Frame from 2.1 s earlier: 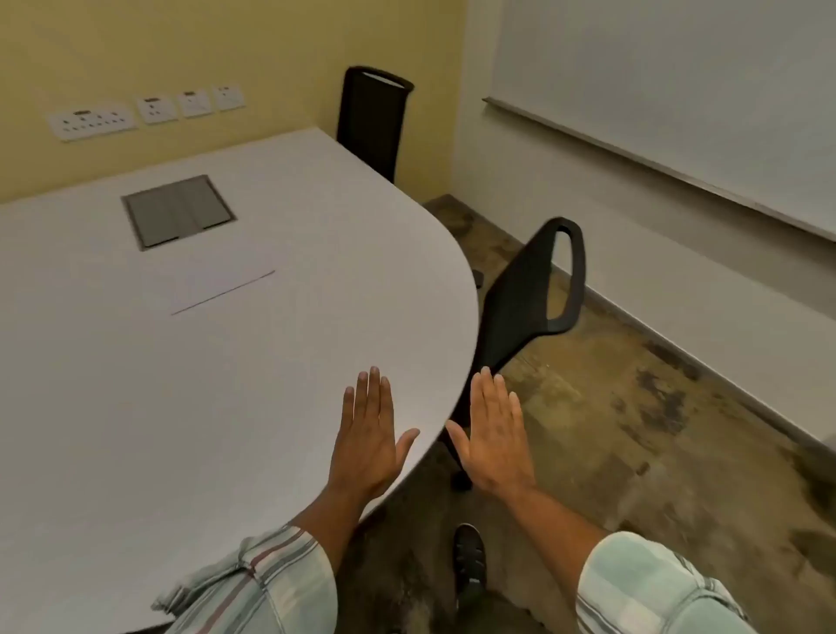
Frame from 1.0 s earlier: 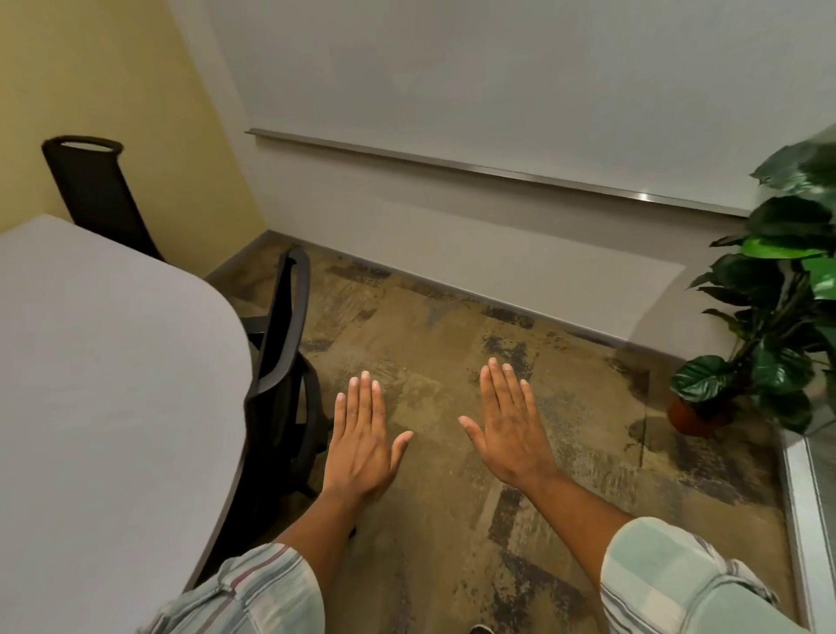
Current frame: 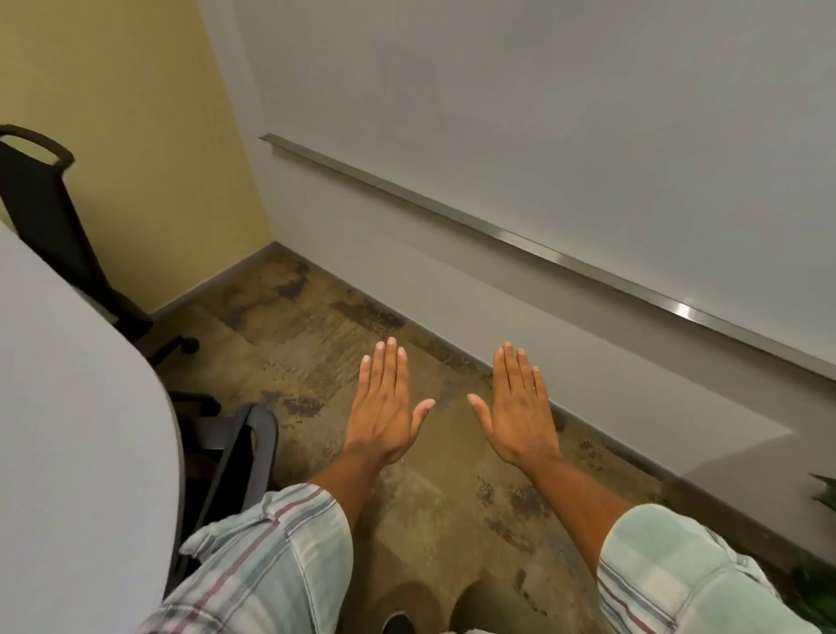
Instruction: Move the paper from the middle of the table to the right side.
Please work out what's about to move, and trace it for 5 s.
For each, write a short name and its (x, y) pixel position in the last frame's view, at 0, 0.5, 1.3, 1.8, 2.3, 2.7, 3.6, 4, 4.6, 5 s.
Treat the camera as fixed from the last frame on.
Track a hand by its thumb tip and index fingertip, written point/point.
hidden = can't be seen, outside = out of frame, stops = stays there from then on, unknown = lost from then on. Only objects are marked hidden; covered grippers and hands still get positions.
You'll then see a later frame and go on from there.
left hand: (426, 392)/(394, 347) (380, 288)/(345, 267) (217, 255)/(175, 256) (93, 290)/(36, 303) outside outside outside outside outside outside
right hand: (474, 388)/(502, 348) (421, 273)/(434, 247) (243, 229)/(244, 208) (102, 259)/(85, 240) outside outside outside outside outside outside

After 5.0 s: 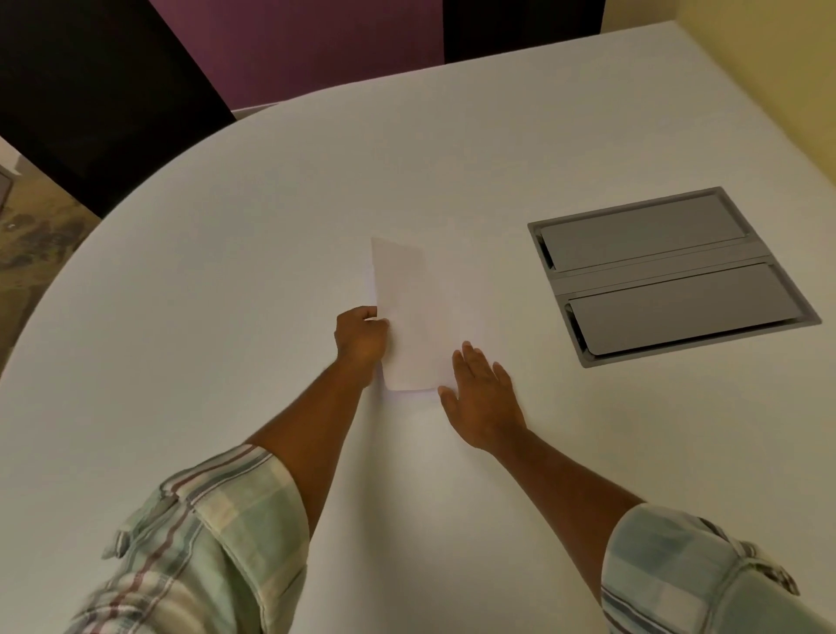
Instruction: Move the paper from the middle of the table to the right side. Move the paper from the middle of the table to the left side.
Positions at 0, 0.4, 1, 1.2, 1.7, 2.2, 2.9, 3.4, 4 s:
white paper sheet: (426, 320) (457, 332) (618, 495) (691, 534) (779, 568) (772, 571) (772, 571) (790, 516) (790, 516)
left hand: (382, 328)/(390, 315) (396, 358)/(404, 345) (574, 529)/(573, 544) (642, 573)/(640, 594) (757, 615)/(743, 617) (770, 612)/(739, 618) (772, 630)/(746, 549) (697, 615)/(675, 527) (468, 492)/(435, 434)
right hand: (448, 380)/(462, 346) (527, 338)/(533, 330) (740, 533)/(736, 516) (829, 587)/(825, 579) outside outside outside outside (546, 497)/(578, 435)

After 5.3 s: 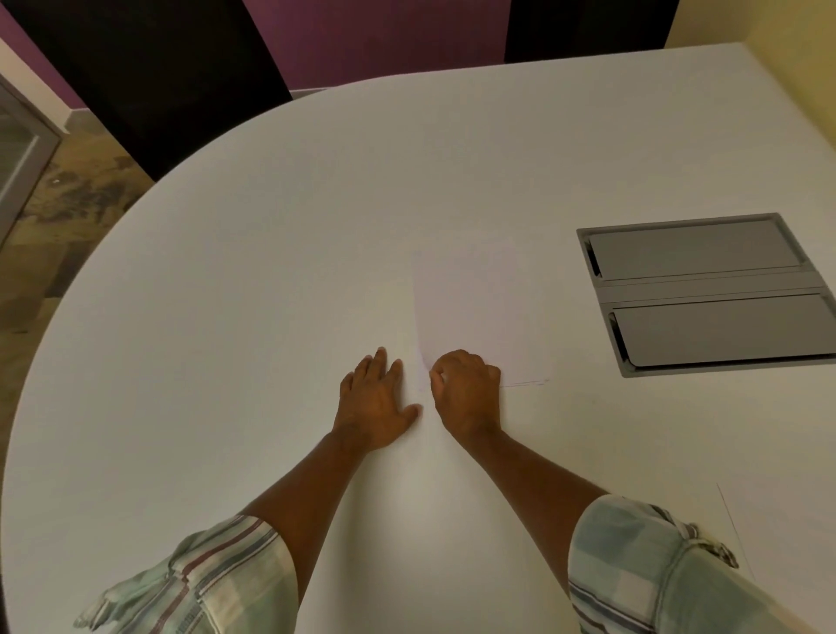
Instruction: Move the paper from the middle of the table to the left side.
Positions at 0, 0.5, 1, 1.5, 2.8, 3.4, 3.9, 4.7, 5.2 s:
white paper sheet: (477, 310) (483, 318) (488, 395) (472, 512) (242, 536) (249, 527) (251, 514) stops
left hand: (421, 403)/(393, 357) (422, 327)/(432, 341) (439, 411)/(453, 392) (390, 533)/(404, 520) (146, 505)/(170, 498) (206, 565)/(190, 495) (213, 607)/(195, 503) outside/(179, 558) outside
right hand: (439, 369)/(442, 373) (472, 367)/(476, 377) (512, 461)/(515, 444) (570, 516)/(572, 489) (256, 617)/(269, 577) outside/(271, 567) outside/(267, 574) outside/(298, 609) outside

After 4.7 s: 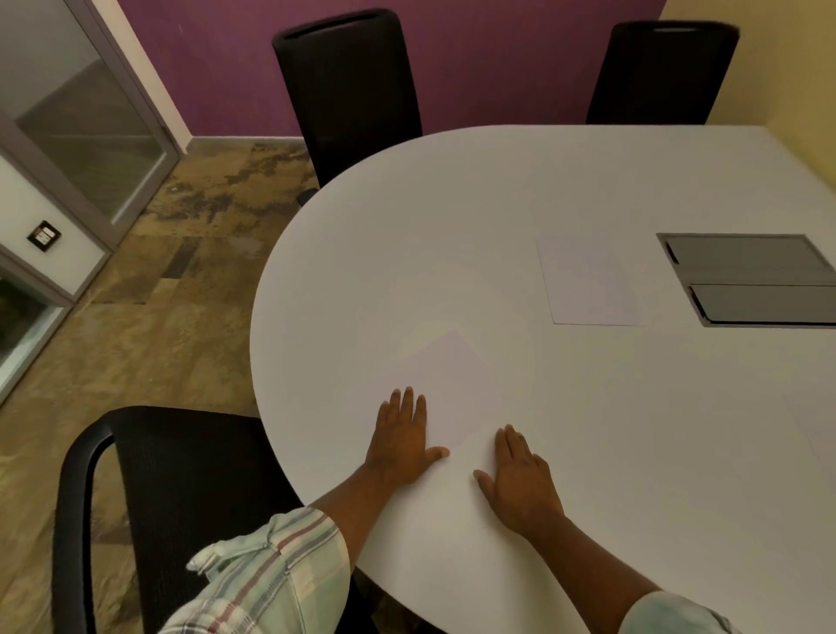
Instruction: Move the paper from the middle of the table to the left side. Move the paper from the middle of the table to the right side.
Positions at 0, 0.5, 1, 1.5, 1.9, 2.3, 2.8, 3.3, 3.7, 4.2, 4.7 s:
left hand: (447, 446)/(419, 393) (485, 510)/(441, 445) (418, 554)/(360, 475) (118, 533)/(46, 468) outside outside outside (81, 163)/(65, 140) (137, 99)/(130, 79) (213, 42)/(207, 30) (278, 10)/(277, 1)
right hand: (480, 466)/(507, 428) (533, 519)/(563, 466) (490, 571)/(521, 480) (181, 527)/(242, 434) outside/(10, 391) outside (13, 236)/(61, 203) (103, 153)/(137, 131) (154, 99)/(183, 84) (229, 46)/(252, 35) (296, 14)/(318, 10)

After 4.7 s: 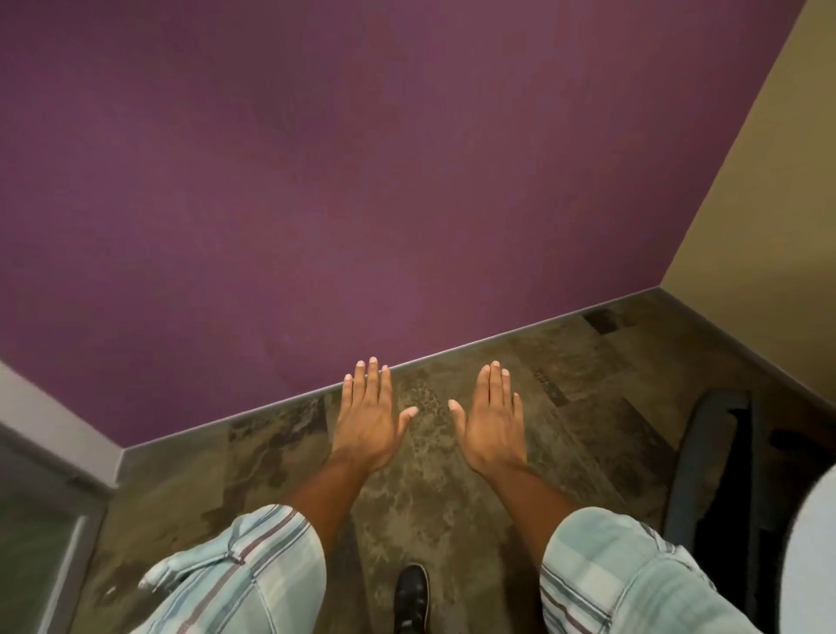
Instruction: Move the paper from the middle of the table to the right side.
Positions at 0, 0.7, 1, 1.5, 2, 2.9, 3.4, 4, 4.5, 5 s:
left hand: (413, 403)/(382, 365) (546, 263)/(535, 240) (628, 241)/(619, 220) (827, 255)/outside outside outside outside outside outside outside
right hand: (456, 400)/(489, 370) (586, 271)/(619, 265) (671, 245)/(707, 244) outside outside outside outside outside outside outside

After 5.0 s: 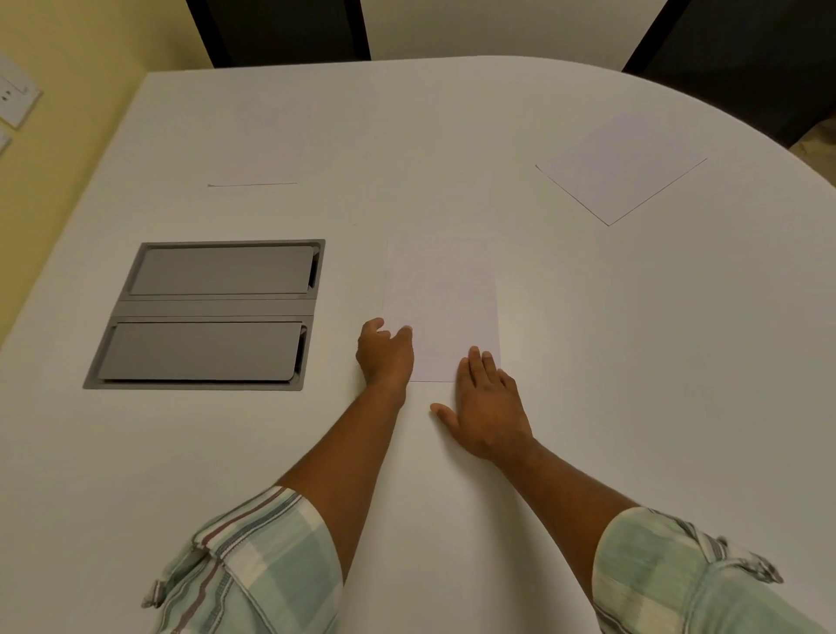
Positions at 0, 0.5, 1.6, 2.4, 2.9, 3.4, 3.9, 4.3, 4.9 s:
white paper sheet: (441, 306) (441, 306) (427, 310) (455, 394) (542, 497) (677, 548) (688, 509) (685, 489) (693, 483)
left hand: (403, 329)/(379, 321) (392, 336)/(375, 319) (348, 356)/(354, 330) (408, 394)/(417, 365) (490, 497)/(506, 477) (619, 565)/(610, 583) (658, 551)/(644, 562) (666, 530)/(661, 546) (699, 561)/(667, 486)
right hand: (435, 399)/(468, 357) (430, 393)/(462, 364) (415, 348)/(413, 329) (523, 425)/(543, 397) (655, 535)/(643, 532) (817, 562)/(809, 565) (806, 487)/(800, 488) (790, 468)/(788, 456) (723, 575)/(761, 536)

